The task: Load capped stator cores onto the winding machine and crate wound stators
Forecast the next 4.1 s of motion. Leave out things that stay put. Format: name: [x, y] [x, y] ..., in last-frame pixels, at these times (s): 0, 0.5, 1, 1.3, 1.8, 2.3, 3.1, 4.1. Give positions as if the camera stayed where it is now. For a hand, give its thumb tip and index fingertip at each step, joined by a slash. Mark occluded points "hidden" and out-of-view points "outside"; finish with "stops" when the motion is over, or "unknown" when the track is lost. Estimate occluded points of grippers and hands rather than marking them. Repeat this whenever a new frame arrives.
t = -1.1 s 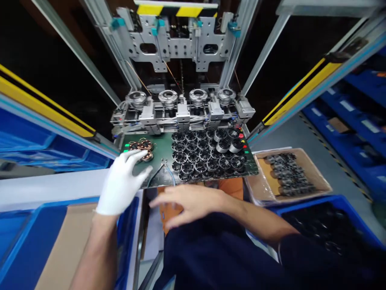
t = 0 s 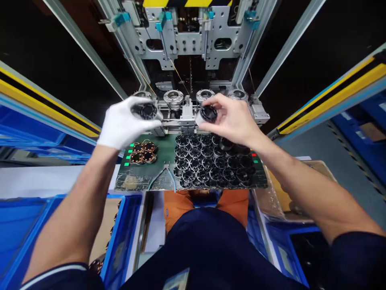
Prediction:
silver stator core with black caps: [145, 111] [141, 97] [145, 106] [143, 106] [135, 89] [138, 91] stops
silver stator core with black caps: [207, 114] [188, 98] [187, 105] [188, 104] [175, 90] [171, 90] [172, 97] [172, 97]
left hand: [160, 124]/[150, 104] [148, 105]/[138, 87] [152, 111]/[145, 97] [149, 112]/[144, 98] [144, 100]/[132, 86] [144, 102]/[139, 86] [143, 103]/[140, 83] [142, 98]/[139, 85]
right hand: [201, 125]/[204, 107] [179, 108]/[186, 91] [181, 111]/[186, 98] [181, 111]/[184, 98] [172, 102]/[172, 86] [168, 104]/[169, 90] [172, 116]/[169, 92] [171, 111]/[169, 92]

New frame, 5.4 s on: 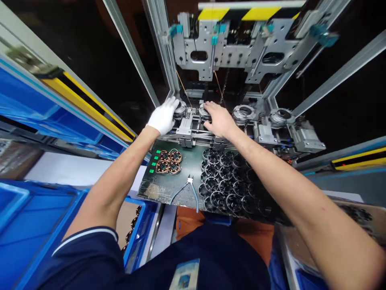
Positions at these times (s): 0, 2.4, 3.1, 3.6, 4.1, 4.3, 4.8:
silver stator core with black caps: [267, 167] [267, 167] [253, 149] [228, 121] [231, 105] [226, 121] [266, 145]
silver stator core with black caps: hidden outside [332, 160] [285, 128] [297, 118] [283, 128] [358, 158]
left hand: [176, 122]/[179, 101] [311, 281]/[301, 224] [265, 162]/[263, 139] [236, 131]/[228, 116] [237, 120]/[233, 94] [235, 127]/[230, 112] [279, 165]/[267, 122]
right hand: [205, 123]/[203, 106] [239, 212]/[238, 201] [291, 162]/[296, 143] [266, 133]/[276, 120] [280, 127]/[287, 107] [266, 133]/[276, 119] [320, 169]/[317, 128]

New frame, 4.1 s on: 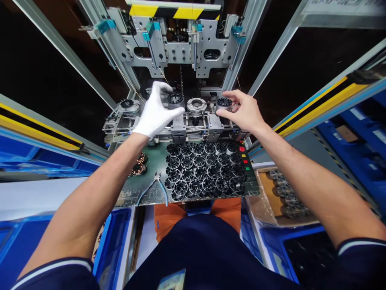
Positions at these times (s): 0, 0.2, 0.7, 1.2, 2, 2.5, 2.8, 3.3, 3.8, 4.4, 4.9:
silver stator core with black caps: [174, 99] [176, 115] [191, 129] [207, 169] [209, 169] [207, 153] [204, 110] [197, 96] [198, 96] [197, 103] [197, 103]
silver stator core with black caps: [224, 105] [219, 115] [227, 125] [253, 174] [249, 170] [239, 154] [242, 100] [234, 96] [230, 98] [228, 103] [228, 103]
left hand: [182, 112]/[173, 89] [184, 120]/[178, 106] [198, 143]/[189, 110] [219, 196]/[206, 150] [214, 193]/[205, 150] [209, 165]/[204, 149] [211, 126]/[206, 96] [202, 109]/[198, 92] [202, 103]/[197, 94] [208, 120]/[199, 95] [122, 117]/[120, 97]
right hand: [217, 115]/[222, 97] [211, 121]/[218, 108] [220, 140]/[223, 109] [247, 192]/[247, 151] [247, 178]/[244, 146] [239, 170]/[237, 134] [234, 117]/[240, 92] [230, 108]/[231, 92] [233, 106]/[230, 93] unknown

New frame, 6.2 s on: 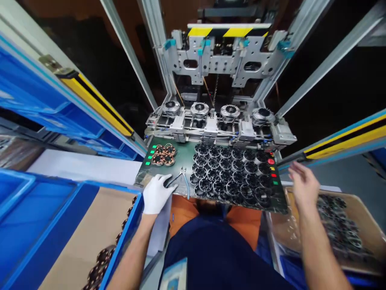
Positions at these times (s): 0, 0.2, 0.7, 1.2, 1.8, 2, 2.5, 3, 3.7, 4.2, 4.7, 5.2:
blue-handled cutting pliers: [181, 179] [177, 182] [149, 178] stops
slotted steel stator core: hidden hidden hidden hidden hidden hidden hidden [357, 249] [267, 289] [274, 275] [271, 274] [271, 274]
slotted steel stator core: hidden hidden hidden hidden hidden hidden hidden [346, 254] outside outside outside outside
left hand: [173, 180]/[169, 177] [166, 187]/[166, 184] [141, 183]/[140, 179] [207, 242]/[212, 239] [240, 287]/outside outside [357, 265]/[357, 253] [359, 258]/[361, 252] [267, 276]/[270, 285] [266, 257]/[275, 264] [264, 261]/[275, 262] [265, 262]/[276, 266]
right hand: [290, 167]/[291, 157] [281, 188]/[282, 180] [278, 195]/[274, 185] [294, 211]/[300, 198] [329, 274]/[345, 277] [323, 275]/[336, 277] [305, 267]/[311, 265] [305, 280]/[309, 276] outside/[330, 289] outside outside/[289, 280] outside/[286, 281]

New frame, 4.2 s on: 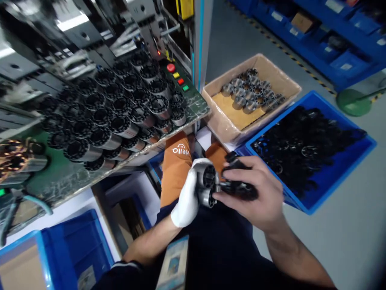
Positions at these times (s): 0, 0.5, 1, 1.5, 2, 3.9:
slotted steel stator core: [206, 175] [196, 178] [196, 178] [179, 165] [185, 164] [206, 172]
slotted steel stator core: [207, 197] [198, 199] [194, 197] [189, 181] [190, 186] [208, 189]
handful of black plastic end caps: [239, 179] [217, 175] [219, 173] [211, 180] [219, 205] [262, 170]
left hand: [189, 167]/[207, 165] [181, 174]/[200, 164] [184, 173]/[203, 167] [179, 161]/[186, 156] [164, 156]/[188, 152] [205, 163]/[215, 168]
right hand: [219, 190]/[229, 172] [207, 194]/[202, 169] [207, 192]/[201, 173] [209, 193]/[204, 172] [214, 208]/[212, 194] [244, 160]/[244, 159]

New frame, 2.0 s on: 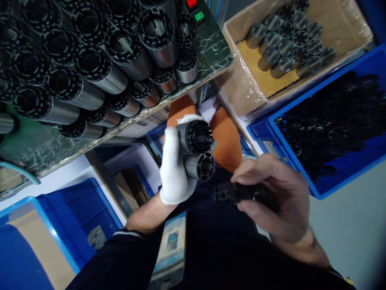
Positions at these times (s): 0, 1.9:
slotted steel stator core: [195, 136] [215, 148]
slotted steel stator core: [201, 166] [217, 167]
handful of black plastic end caps: [244, 193] [295, 150]
left hand: [165, 122]/[199, 120] [214, 138]/[226, 145]
right hand: [232, 194]/[236, 180] [271, 136]/[270, 135]

